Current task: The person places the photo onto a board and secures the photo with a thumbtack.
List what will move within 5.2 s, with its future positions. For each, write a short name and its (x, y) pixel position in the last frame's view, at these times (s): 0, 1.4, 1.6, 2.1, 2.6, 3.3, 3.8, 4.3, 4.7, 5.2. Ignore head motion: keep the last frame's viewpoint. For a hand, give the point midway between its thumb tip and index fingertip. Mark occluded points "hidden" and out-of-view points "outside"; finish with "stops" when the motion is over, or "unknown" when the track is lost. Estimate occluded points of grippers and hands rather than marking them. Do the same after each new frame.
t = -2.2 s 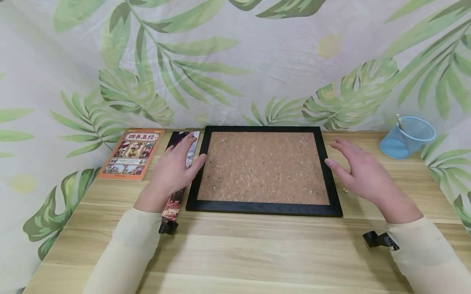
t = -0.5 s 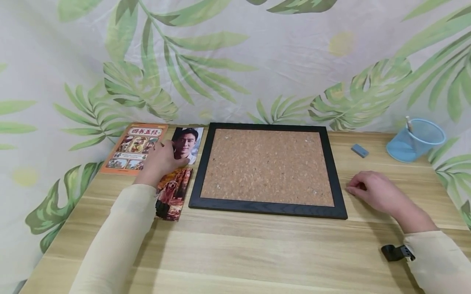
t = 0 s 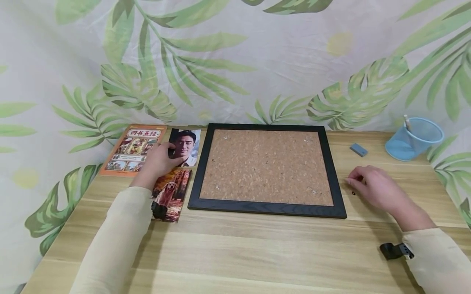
portrait photo of a man: (183, 147) (195, 149) (205, 152) (226, 157) (236, 161) (240, 161) stops
silver thumbtack: (346, 180) (334, 168) (328, 167) (320, 165) (308, 164) (282, 158) (264, 150) (250, 144) (242, 142) (240, 141)
left hand: (171, 152) (175, 151) (184, 154) (204, 159) (216, 164) (224, 166) stops
right hand: (337, 181) (327, 167) (323, 168) (312, 165) (300, 164) (274, 158) (256, 151) (242, 145) (236, 141) (234, 141)

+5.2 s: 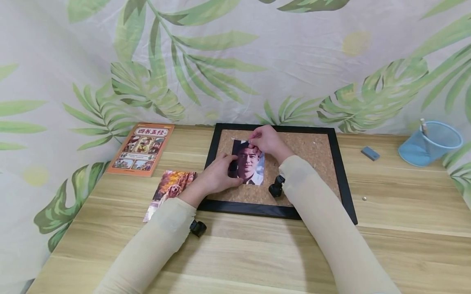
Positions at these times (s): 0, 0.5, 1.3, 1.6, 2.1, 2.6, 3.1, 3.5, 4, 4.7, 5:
left hand: (231, 167) (232, 168) (232, 168) (231, 168) (231, 167) (219, 161) (192, 167) (174, 177) (165, 185) (161, 182) (159, 177)
right hand: (241, 142) (241, 143) (243, 142) (242, 142) (249, 138) (261, 143) (294, 152) (323, 161) (345, 180) (353, 193) (354, 196)

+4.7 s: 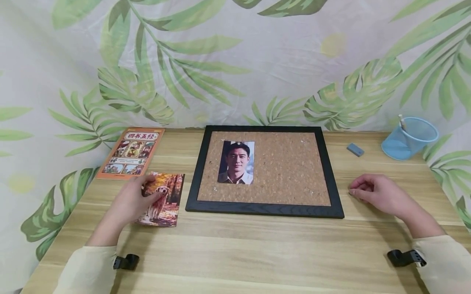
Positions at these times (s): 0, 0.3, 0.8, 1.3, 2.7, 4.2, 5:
autumn dog photo: (160, 199) (161, 198) (164, 191) (186, 184) (267, 170) (282, 163) (282, 163)
silver thumbtack: (350, 192) (350, 192) (350, 190) (349, 187) (333, 180) (310, 163) (283, 146)
left hand: (152, 185) (149, 180) (147, 174) (168, 168) (245, 159) (262, 156) (262, 156)
right hand: (339, 189) (340, 191) (340, 189) (339, 185) (324, 178) (300, 164) (275, 146)

